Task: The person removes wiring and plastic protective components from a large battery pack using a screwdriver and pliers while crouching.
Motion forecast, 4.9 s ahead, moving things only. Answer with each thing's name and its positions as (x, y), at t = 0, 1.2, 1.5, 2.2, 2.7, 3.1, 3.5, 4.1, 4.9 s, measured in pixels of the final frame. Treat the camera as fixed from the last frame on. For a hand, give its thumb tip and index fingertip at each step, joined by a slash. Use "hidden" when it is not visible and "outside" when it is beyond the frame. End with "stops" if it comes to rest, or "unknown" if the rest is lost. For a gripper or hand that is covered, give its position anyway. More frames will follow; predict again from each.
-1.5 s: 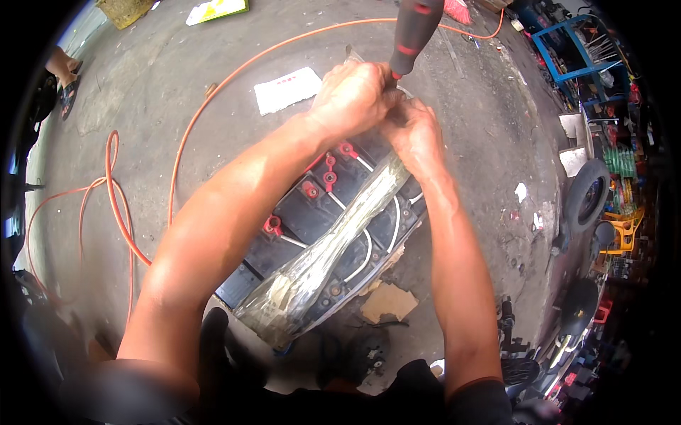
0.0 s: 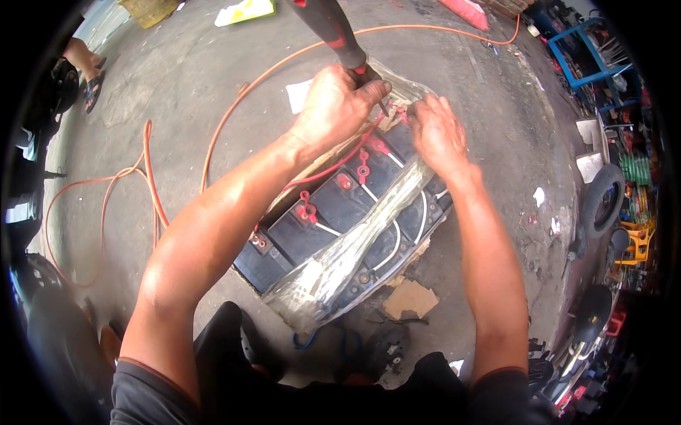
red and black screwdriver: (349, 51) (357, 71) (421, 110) (453, 120) (514, 150) (515, 141) (504, 137) (507, 135) (495, 132)
left hand: (394, 87)/(378, 92) (404, 118)/(390, 121) (447, 155)/(436, 153) (466, 160)/(456, 158) (482, 169)/(473, 163) (479, 166)/(466, 164) (475, 165)/(476, 154) (479, 166)/(474, 152) (477, 165)/(462, 157)
right hand: (416, 119)/(417, 112) (481, 176)/(486, 176) (460, 172)/(463, 166) (460, 160)/(454, 162) (565, 158)/(540, 138) (522, 112)/(515, 112) (545, 139)/(515, 130) (455, 177)/(461, 172) (457, 178)/(459, 168)

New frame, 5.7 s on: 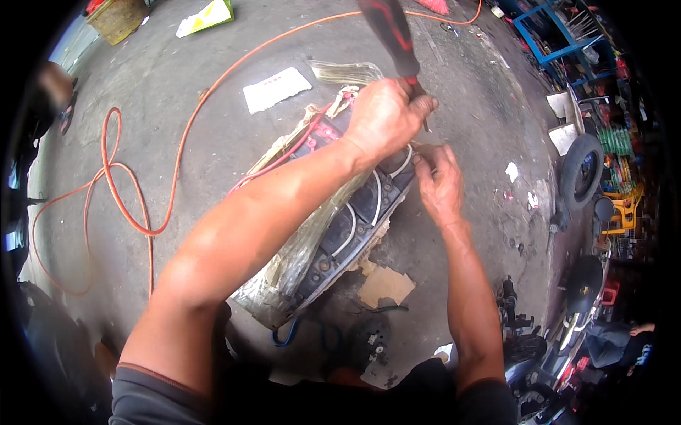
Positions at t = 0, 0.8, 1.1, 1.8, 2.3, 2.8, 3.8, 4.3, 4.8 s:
red and black screwdriver: (404, 58) (364, 112) (378, 115) (452, 124) (430, 135) (439, 145) (432, 141) (351, 130) (364, 166)
left hand: (429, 104)/(413, 106) (394, 161)/(388, 162) (394, 167)/(387, 165) (397, 181)/(397, 181) (410, 176)/(392, 169) (408, 174)/(404, 165) (410, 181)/(400, 167) (380, 199)/(369, 196) (368, 224)/(367, 215)
right hand: (422, 159)/(425, 150) (396, 191)/(398, 182) (399, 186)/(399, 177) (419, 142)/(422, 136) (424, 171)/(426, 166) (391, 191)/(393, 181) (391, 189)/(390, 178) (438, 191)/(441, 180) (453, 142)/(436, 138)

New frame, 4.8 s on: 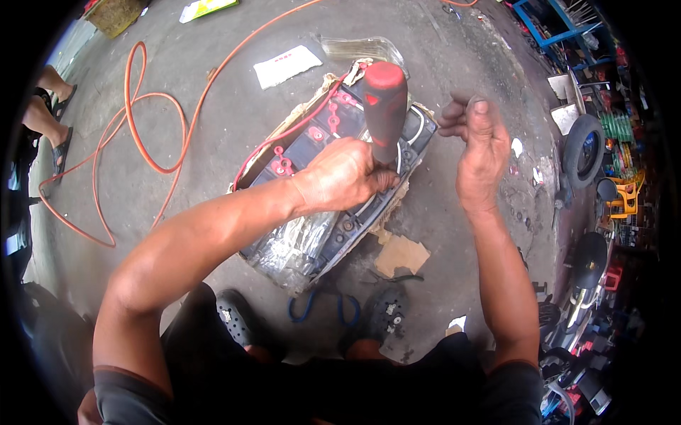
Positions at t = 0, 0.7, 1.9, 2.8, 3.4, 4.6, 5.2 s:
red and black screwdriver: (385, 127) (429, 173) (447, 167) (432, 149) (441, 153) (375, 121) (339, 159)
left hand: (392, 182)/(388, 176) (399, 191)/(399, 184) (403, 191)/(410, 178) (401, 188)/(401, 177) (405, 189)/(402, 176) (375, 184)/(371, 177) (355, 223)/(358, 212)
right hand: (471, 100)/(453, 101) (444, 135)/(441, 130) (389, 199)/(391, 181) (392, 196)/(389, 179) (390, 200)/(387, 176) (411, 172)/(411, 159) (370, 231)/(368, 215)

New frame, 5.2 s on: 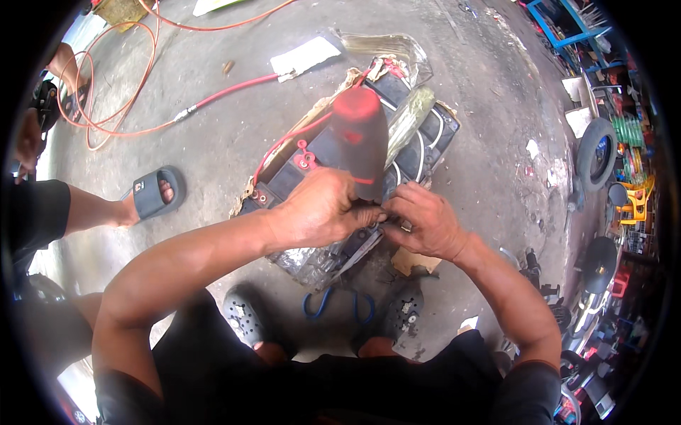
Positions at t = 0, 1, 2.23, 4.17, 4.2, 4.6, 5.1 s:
red and black screwdriver: (363, 154) (443, 245) (443, 179) hidden hidden hidden hidden
left hand: (377, 220)/(381, 209) (382, 242)/(392, 229) (415, 219)/(470, 167) (465, 245)/(470, 191) (458, 231)/(469, 185) (420, 200)/(423, 155) (443, 230)/(461, 186)
right hand: (390, 228)/(389, 212) (476, 259)/(468, 201) (397, 197)/(383, 173) (381, 252)/(375, 187) (382, 241)/(366, 181) (365, 222)/(384, 152) (364, 220)/(368, 159)

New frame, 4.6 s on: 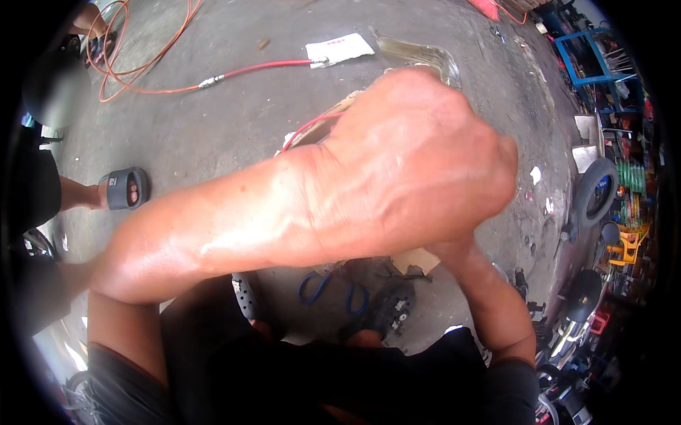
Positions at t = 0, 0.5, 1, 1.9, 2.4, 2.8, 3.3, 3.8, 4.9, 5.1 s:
red and black screwdriver: hidden hidden hidden (402, 212) (426, 237) (402, 179) (404, 171) (389, 165) (437, 213) (436, 223)
white wire with red cap: (458, 128) (458, 128) (458, 128) (458, 128) (458, 128) (458, 128) (458, 128) (549, 162) (526, 147) (526, 147)
white wire with red cap: (439, 145) (439, 145) (439, 145) (439, 145) (439, 145) (458, 142) (439, 150) (530, 153) (503, 168) (503, 168)
left hand: (451, 194)/(460, 157) (469, 220)/(487, 187) (473, 231)/(494, 192) (394, 226)/(408, 213) (390, 226)/(397, 213) (386, 217)/(387, 206) (391, 216)/(389, 207) (385, 216)/(379, 209) (398, 225)/(407, 207) (390, 229)/(401, 212)
right hand: (393, 208)/(419, 150) (394, 206)/(404, 153) (426, 198)/(423, 170) (404, 217)/(407, 204) (427, 160)/(446, 152) (477, 157)/(476, 149) (463, 173)/(464, 162) (543, 179)/(549, 177) (384, 227)/(390, 202) (388, 230)/(390, 212)

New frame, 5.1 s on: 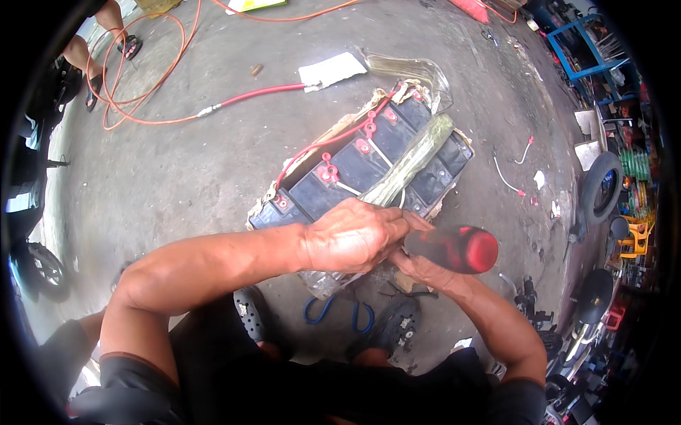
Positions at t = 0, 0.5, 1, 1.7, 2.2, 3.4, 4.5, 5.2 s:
red and black screwdriver: (434, 245) (430, 218) (386, 141) (330, 87) (299, 230) (298, 245) (413, 226) hidden
white wire with red cap: (387, 163) (387, 163) (487, 153) (552, 153) (552, 176) (552, 176) hidden hidden
left hand: (388, 253)/(398, 236) (399, 251)/(401, 236) (401, 215)/(380, 208) (388, 153)/(364, 165) (341, 285)/(340, 271) (321, 275)/(330, 268) (356, 272)/(362, 256) (380, 271)/(382, 263)
right hand: (389, 252)/(390, 234) (392, 249)/(389, 226) (389, 246)/(387, 231) (601, 172)/(594, 167) (379, 254)/(376, 246) (358, 254)/(356, 246) (394, 246)/(399, 228) (375, 258)/(372, 248)

